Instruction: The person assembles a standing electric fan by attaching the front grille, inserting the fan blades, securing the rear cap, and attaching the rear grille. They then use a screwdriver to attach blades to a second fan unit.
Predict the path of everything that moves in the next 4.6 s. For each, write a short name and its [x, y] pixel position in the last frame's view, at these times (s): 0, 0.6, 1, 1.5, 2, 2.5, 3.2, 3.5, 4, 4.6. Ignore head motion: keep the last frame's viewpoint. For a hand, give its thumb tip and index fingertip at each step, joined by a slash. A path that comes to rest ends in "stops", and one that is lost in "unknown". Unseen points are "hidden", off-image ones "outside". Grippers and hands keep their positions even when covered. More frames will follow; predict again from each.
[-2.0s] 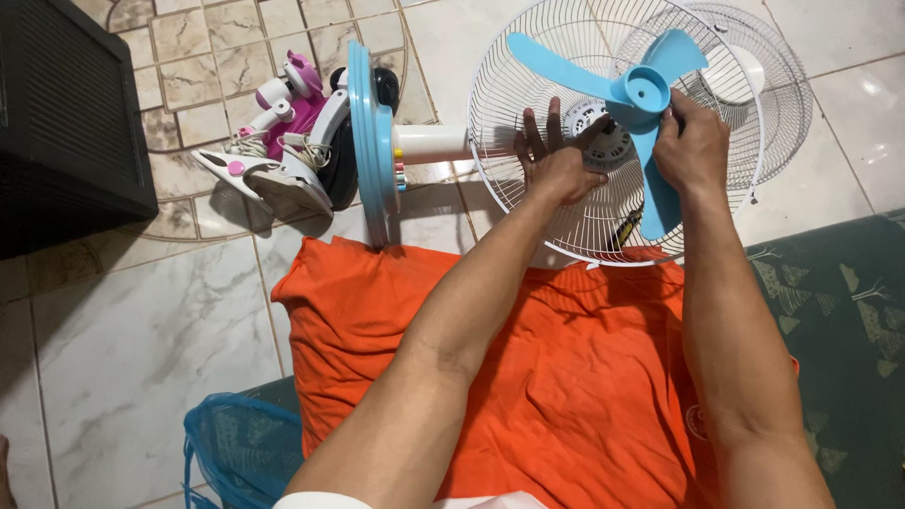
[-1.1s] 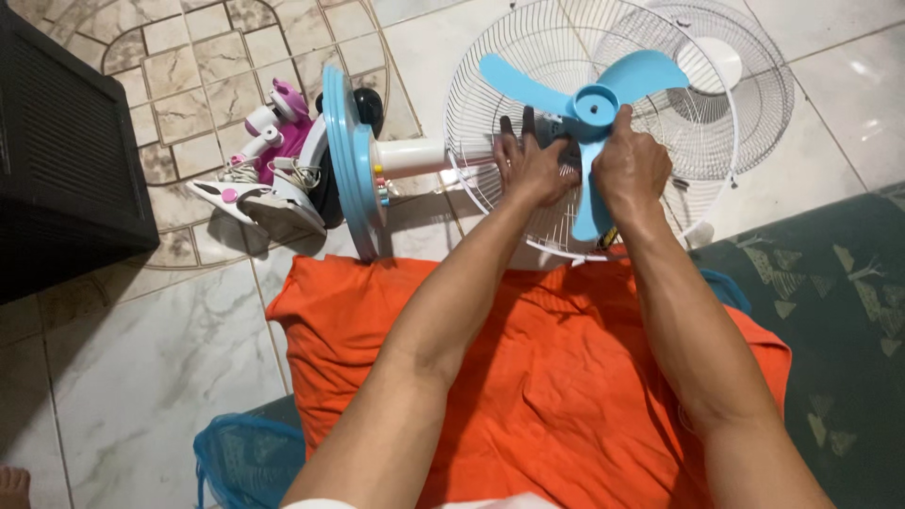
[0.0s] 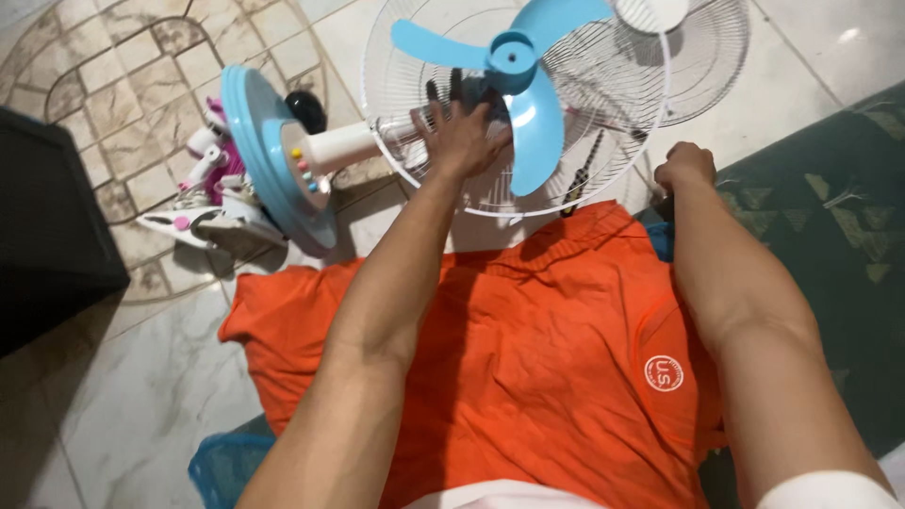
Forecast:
translucent blade cap: [617, 109] [577, 26] [511, 50] [515, 47] [516, 58] [516, 58] [516, 58] [529, 56] [519, 62] [516, 62]
left hand: [515, 132]/[487, 108] [525, 135]/[502, 107] [523, 134]/[504, 101] [524, 134]/[505, 101] [523, 134]/[506, 99] [524, 138]/[506, 115] [514, 138]/[503, 111] [515, 127]/[511, 106] [504, 135]/[505, 109] [484, 60]/[480, 72]
right hand: [663, 182]/[668, 172] [583, 31]/outside [511, 62]/[520, 37] [533, 61]/[518, 40] [581, 48]/outside [551, 59]/[555, 14] [537, 62]/[550, 25] [510, 62]/[557, 57] [531, 79]/[539, 37] [503, 59]/[545, 46]

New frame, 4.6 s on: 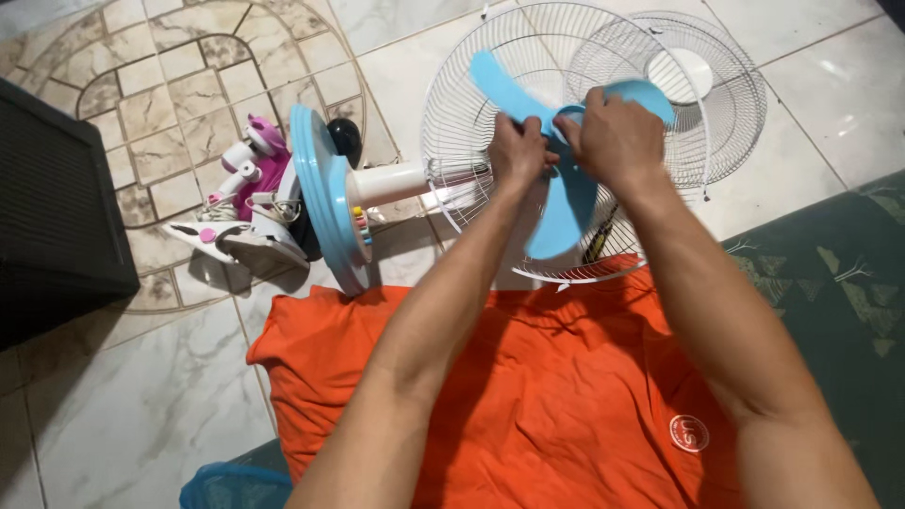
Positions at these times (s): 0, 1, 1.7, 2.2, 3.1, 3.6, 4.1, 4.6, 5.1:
blue three-blade fan propeller: [570, 130] [565, 125] [569, 130] [575, 123] [566, 120] [563, 115] [569, 110] [561, 125] [565, 115]
left hand: [536, 116]/[529, 126] [533, 104]/[530, 126] [524, 180]/[546, 200] [502, 128]/[514, 148] [443, 137]/[408, 113] [430, 147]/[407, 117] [431, 149]/[410, 119] [417, 142]/[408, 120] [432, 145]/[414, 123]
right hand: [559, 118]/[598, 111] [552, 117]/[585, 125] [557, 111]/[584, 136] [556, 112]/[589, 126] [593, 157]/[618, 155] [562, 188]/[608, 138] [613, 154]/[651, 107] [644, 190]/[625, 183] [581, 176]/[617, 143]

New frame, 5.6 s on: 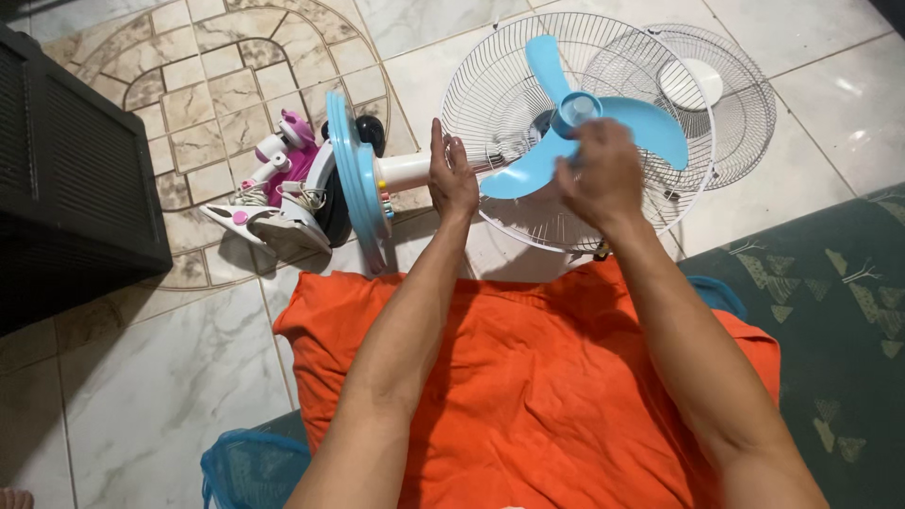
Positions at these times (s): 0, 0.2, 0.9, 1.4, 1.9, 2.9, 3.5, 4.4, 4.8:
left hand: [455, 141]/[432, 123] [457, 139]/[436, 120] [458, 144]/[436, 123] [456, 142]/[437, 122] [455, 141]/[438, 123] [448, 145]/[461, 165] [448, 146]/[483, 157] [453, 148]/[456, 161] [448, 149]/[477, 169]
right hand: [558, 157]/[571, 134] [498, 185]/[511, 168] [616, 168]/[639, 145] [608, 161]/[641, 121] [503, 182]/[504, 166] [607, 160]/[636, 119] [601, 134]/[603, 139] [626, 170]/[649, 124] [638, 103]/[628, 113]

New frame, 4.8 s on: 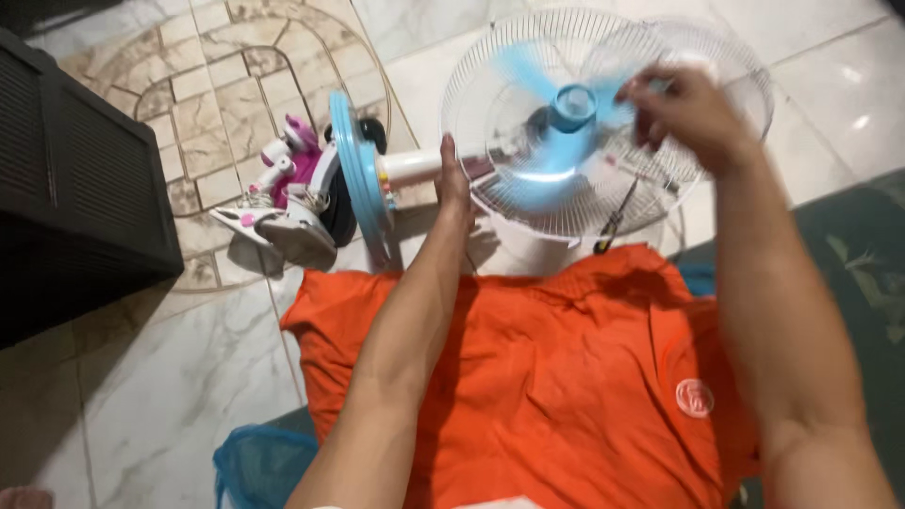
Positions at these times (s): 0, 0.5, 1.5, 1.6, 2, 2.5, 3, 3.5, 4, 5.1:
blue three-blade fan propeller: [573, 109] [574, 117] [585, 111] [587, 110] [584, 112] [581, 114] [585, 115] [582, 116] [581, 116] [583, 126]
wire front grille with white center disc: [682, 100] [682, 100] [682, 100] [682, 100] [682, 100] [682, 100] [688, 121] [685, 131] [683, 136] [702, 161]
left hand: [447, 144]/[476, 165] [448, 145]/[465, 166] [549, 127]/[522, 94] [602, 137]/[588, 100] [615, 142]/[606, 106] [607, 152]/[602, 112] [605, 156]/[607, 111] [603, 157]/[606, 110] [602, 158]/[605, 109] [602, 167]/[608, 115]
right hand: [627, 91]/[618, 103] [602, 142]/[601, 147] [701, 142]/[716, 141] [716, 146]/[707, 157] [724, 178]/[706, 201] [690, 155]/[704, 158] [692, 188]/[701, 187] [673, 192]/[710, 192] [680, 193]/[697, 200] [706, 199]/[708, 211]

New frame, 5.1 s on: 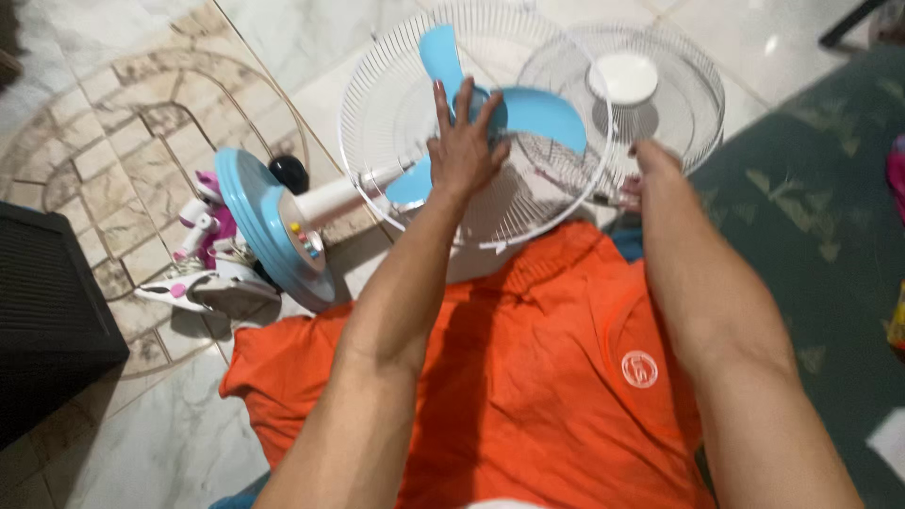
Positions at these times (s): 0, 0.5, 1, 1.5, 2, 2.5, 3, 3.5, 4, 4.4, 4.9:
blue three-blade fan propeller: [477, 110] [475, 106] [473, 99] [474, 104] [469, 113] [456, 100] [459, 115] stops
wire front grille with white center disc: [619, 109] [608, 97] [610, 88] [663, 71] [724, 35] [697, 13] [468, 75] [481, 84] [479, 101] stops
left hand: [509, 147]/[500, 92] [503, 146]/[496, 91] [501, 142]/[494, 86] [503, 146]/[496, 89] [501, 149]/[492, 89] [417, 56]/[408, 54] [316, 130]/[337, 136] [330, 154]/[341, 159] [330, 154]/[339, 161] [330, 157]/[328, 163] [335, 162]/[330, 169]
right hand: [630, 149]/[638, 158] [633, 148]/[641, 157] [631, 156]/[621, 174] [738, 133]/[705, 122] [826, 47]/[787, 75] [816, 38]/[762, 64] [628, 73]/[614, 107] [634, 85]/[621, 106] [627, 106]/[613, 125] [627, 100]/[615, 103] [630, 94]/[636, 102]

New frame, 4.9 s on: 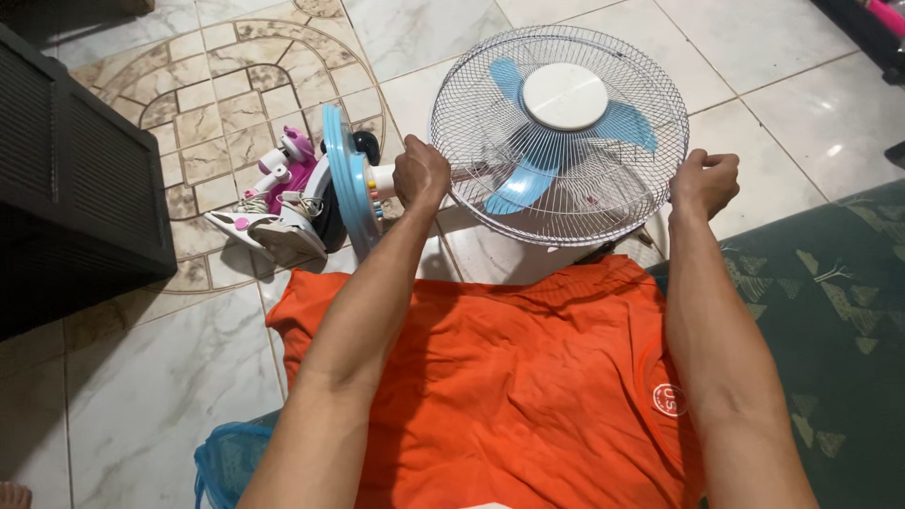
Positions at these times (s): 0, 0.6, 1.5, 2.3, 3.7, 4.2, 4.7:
blue three-blade fan propeller: [553, 133] [553, 133] [553, 133] [570, 98] [531, 58] [542, 62] [539, 84]
blue and white fan body with rear grille: [470, 171] [477, 173] [471, 170] [478, 163] [538, 117] [547, 115] [529, 124]
wire front grille with white center disc: [560, 129] [567, 133] [562, 130] [577, 105] [547, 45] [558, 46] [548, 65]
left hand: [431, 147]/[422, 153] [431, 134]/[427, 137] [429, 140]/[435, 147] [486, 104]/[445, 121] [497, 162]/[496, 140] [497, 153]/[497, 141] [489, 179]/[483, 168]
right hand: [704, 155]/[707, 164] [697, 152]/[705, 167] [676, 156]/[680, 178] [685, 120]/[706, 134] outside outside [729, 42]/outside

